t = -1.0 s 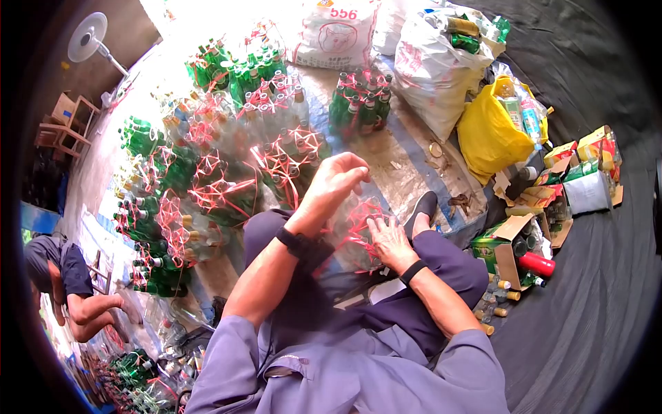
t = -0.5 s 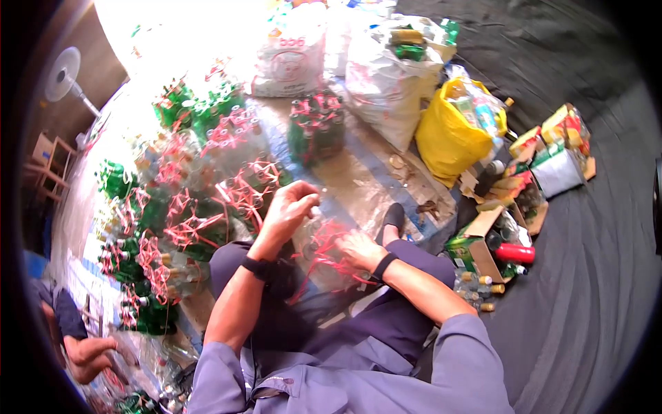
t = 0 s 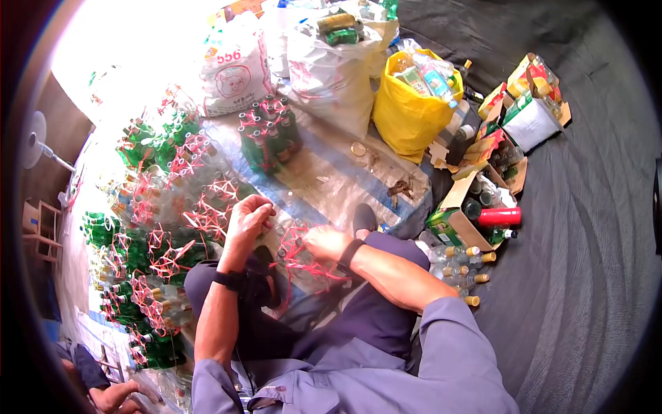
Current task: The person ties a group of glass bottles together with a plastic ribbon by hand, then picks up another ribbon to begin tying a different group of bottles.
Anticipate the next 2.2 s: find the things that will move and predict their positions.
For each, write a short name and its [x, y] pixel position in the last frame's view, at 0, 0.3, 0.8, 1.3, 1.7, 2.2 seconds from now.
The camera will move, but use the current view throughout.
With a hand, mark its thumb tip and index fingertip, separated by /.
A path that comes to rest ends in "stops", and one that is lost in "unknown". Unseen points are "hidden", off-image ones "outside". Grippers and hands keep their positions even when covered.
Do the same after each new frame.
left hand: [269, 203]/[272, 203] [281, 198]/[284, 199] [286, 190]/[289, 192] [281, 181]/[284, 182] [247, 168]/[252, 170] [231, 164]/[237, 164]
right hand: [315, 248]/[316, 245] [304, 237]/[303, 237] [300, 245]/[300, 240] [301, 248]/[298, 235] [310, 254]/[294, 236] [309, 259]/[289, 239]

